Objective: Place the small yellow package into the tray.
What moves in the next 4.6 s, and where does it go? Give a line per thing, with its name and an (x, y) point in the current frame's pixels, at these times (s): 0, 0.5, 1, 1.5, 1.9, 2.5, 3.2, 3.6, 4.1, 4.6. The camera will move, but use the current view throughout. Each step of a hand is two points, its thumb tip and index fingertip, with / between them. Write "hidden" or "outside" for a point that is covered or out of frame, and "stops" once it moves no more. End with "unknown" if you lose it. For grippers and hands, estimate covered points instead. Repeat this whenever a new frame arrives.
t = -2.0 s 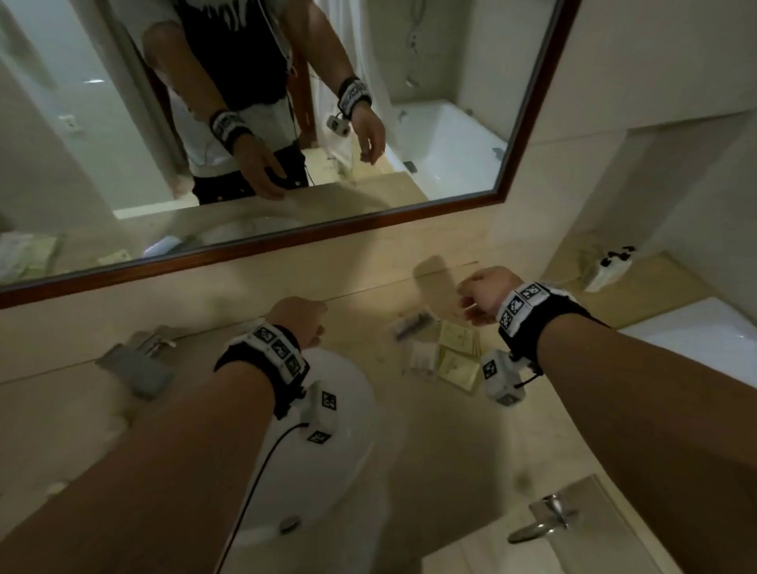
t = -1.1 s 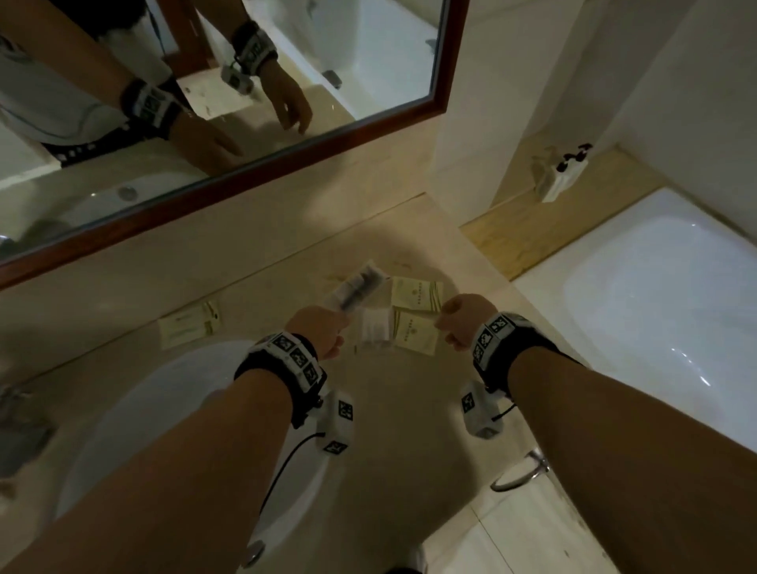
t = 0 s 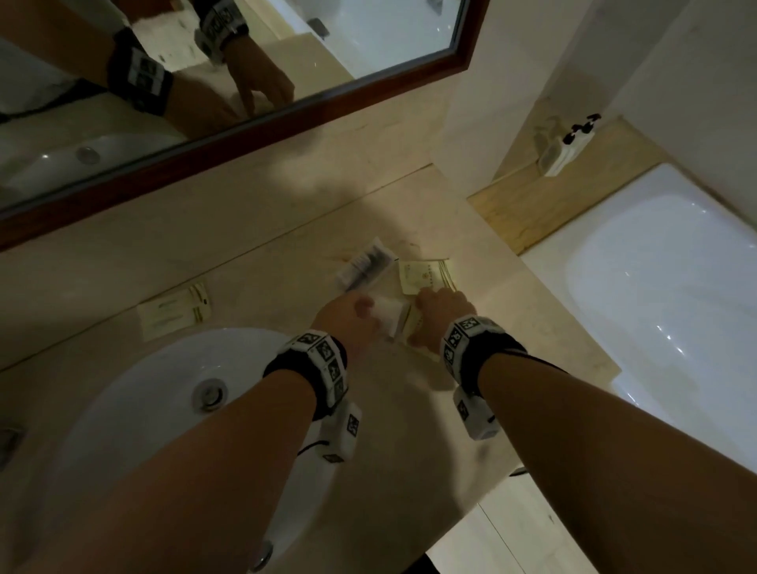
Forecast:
small yellow striped packet: (425, 276) (425, 276) (422, 291) (410, 262) (306, 223) outside outside outside outside outside
small yellow striped packet: (413, 322) (431, 248) (407, 273) (416, 220) (304, 146) outside outside outside outside outside
left hand: (375, 315)/(373, 303) (210, 298)/(210, 308) (199, 290)/(200, 289) (290, 254)/(290, 267) (303, 209)/(299, 200) outside unknown
right hand: (410, 338)/(423, 305) (438, 260)/(445, 266) (411, 287)/(424, 267) (407, 242)/(413, 236) (296, 198)/(287, 170) outside outside outside outside outside

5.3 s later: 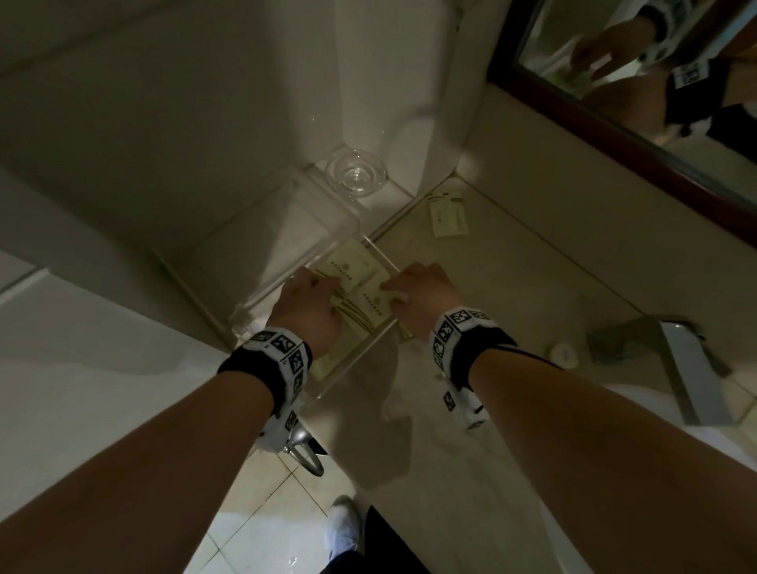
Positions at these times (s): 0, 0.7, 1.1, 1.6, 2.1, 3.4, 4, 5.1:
small yellow striped packet: (473, 385) (473, 385) (473, 385) (473, 385) (473, 385) (490, 395) (442, 341) (379, 332)
left hand: (334, 306)/(336, 275) (367, 325)/(354, 276) (367, 299)/(341, 262) (417, 297)/(419, 304) (465, 366)/(454, 377) (484, 400)/(481, 395) (434, 345)/(433, 341) (380, 337)/(371, 316)
right hand: (394, 299)/(382, 287) (394, 319)/(371, 299) (449, 282)/(433, 263) (567, 319)/(550, 298) (576, 399)/(568, 392) (510, 377)/(507, 375) (463, 346)/(472, 343) (453, 321)/(451, 305)

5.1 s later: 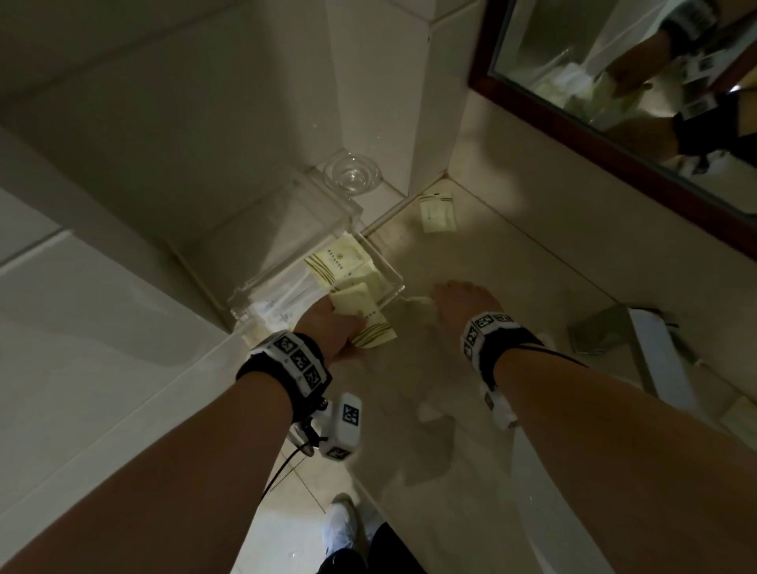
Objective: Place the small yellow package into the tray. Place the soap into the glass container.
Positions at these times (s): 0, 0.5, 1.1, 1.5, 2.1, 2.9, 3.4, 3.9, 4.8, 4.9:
small yellow striped packet: (362, 315) (368, 284) (278, 307) (275, 302) (305, 291) (303, 292) (302, 272) (282, 285) stops
small yellow striped packet: (419, 304) (442, 291) (350, 320) (306, 333) stops
left hand: (363, 319)/(356, 301) (364, 299)/(354, 277) (252, 324)/(258, 297) (246, 337)/(240, 296) (282, 317)/(267, 307) (294, 336)/(303, 308) (315, 306)/(313, 280) (481, 255)/(472, 254) (546, 333)/(538, 338) (546, 334)/(534, 338)
right hand: (434, 309)/(434, 294) (457, 282)/(452, 273) (360, 310)/(359, 288) (327, 308)/(316, 305) (317, 291)/(323, 282) (326, 289)/(313, 290) (360, 266)/(353, 268) (577, 250)/(567, 256) (577, 349)/(583, 341) (573, 354)/(585, 346)

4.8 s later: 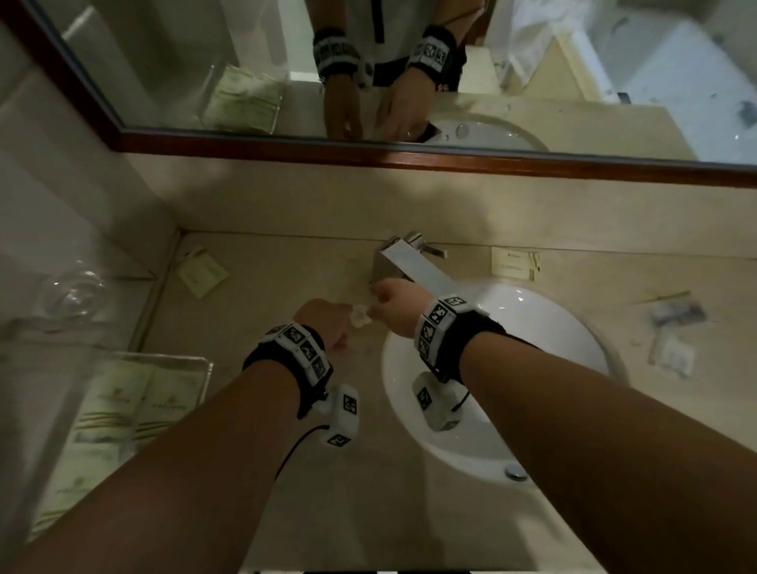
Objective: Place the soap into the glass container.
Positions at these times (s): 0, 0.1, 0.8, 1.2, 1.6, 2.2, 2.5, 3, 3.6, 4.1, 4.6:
small round white soap: (360, 315) (360, 315) (362, 314) (360, 313) (360, 312) (349, 303) (301, 277) (166, 266) (84, 299) (59, 309) (58, 299)
left hand: (348, 309)/(346, 318) (349, 309)/(344, 319) (357, 297)/(354, 317) (354, 297)/(349, 311) (357, 294)/(352, 307) (341, 292)/(346, 300) (303, 276)/(304, 274) (173, 281)/(177, 266) (83, 303)/(85, 295) (59, 314)/(69, 305) (43, 303)/(53, 307)
right hand: (371, 307)/(375, 294) (372, 312)/(381, 296) (369, 316)/(381, 317) (364, 313)/(375, 307) (367, 313)/(372, 301) (359, 301)/(348, 291) (304, 274)/(293, 269) (181, 269)/(177, 236) (88, 305)/(97, 297) (46, 313)/(60, 301) (38, 298)/(63, 300)

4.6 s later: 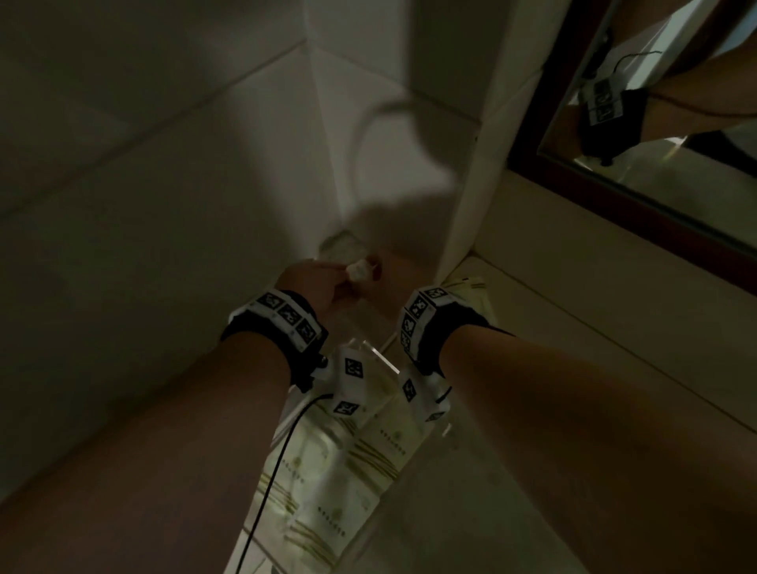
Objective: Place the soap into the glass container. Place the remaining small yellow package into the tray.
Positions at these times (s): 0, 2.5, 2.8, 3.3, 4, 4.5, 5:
small yellow striped packet: (472, 295) (464, 301) (507, 304) outside outside outside outside
left hand: (351, 271)/(348, 273) (471, 308)/(452, 319) (497, 314)/(493, 331) outside outside outside outside
right hand: (354, 268)/(363, 274) (501, 308)/(504, 313) (529, 319)/(531, 328) outside unknown

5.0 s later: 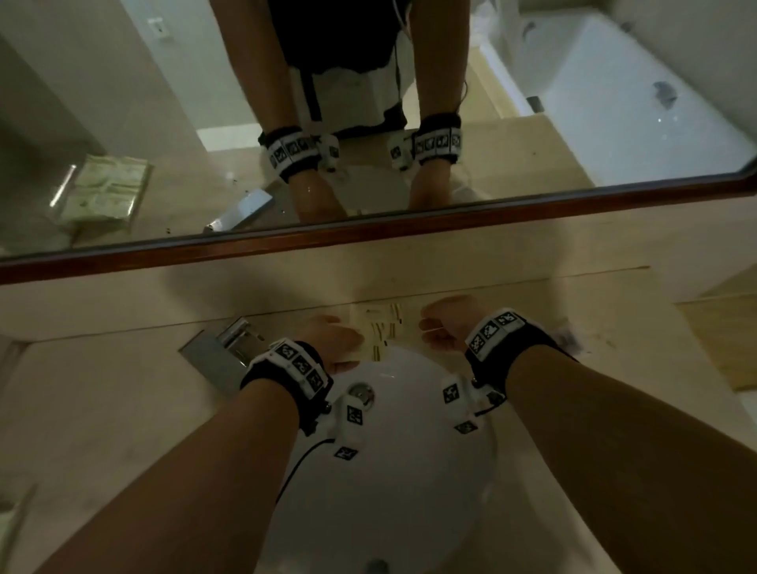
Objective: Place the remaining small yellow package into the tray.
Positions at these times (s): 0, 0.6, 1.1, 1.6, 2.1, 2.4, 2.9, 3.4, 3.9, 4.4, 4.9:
small yellow striped packet: (368, 341) (367, 334) (378, 333) (391, 329) (375, 310) (328, 304) (107, 428) outside outside outside outside
small yellow striped packet: (381, 314) (381, 314) (386, 314) (406, 309) (427, 285) (406, 260) (247, 312) (20, 480) outside outside outside
left hand: (364, 341)/(345, 323) (368, 332)/(361, 325) (374, 330)/(370, 321) (395, 329)/(394, 311) (379, 307)/(366, 297) (334, 314)/(333, 284) (104, 458)/(103, 421) outside outside outside outside
right hand: (421, 313)/(422, 319) (402, 316)/(404, 319) (412, 317)/(401, 306) (404, 329)/(398, 313) (425, 280)/(431, 301) (407, 269)/(411, 286) (223, 353)/(238, 354) outside outside outside outside

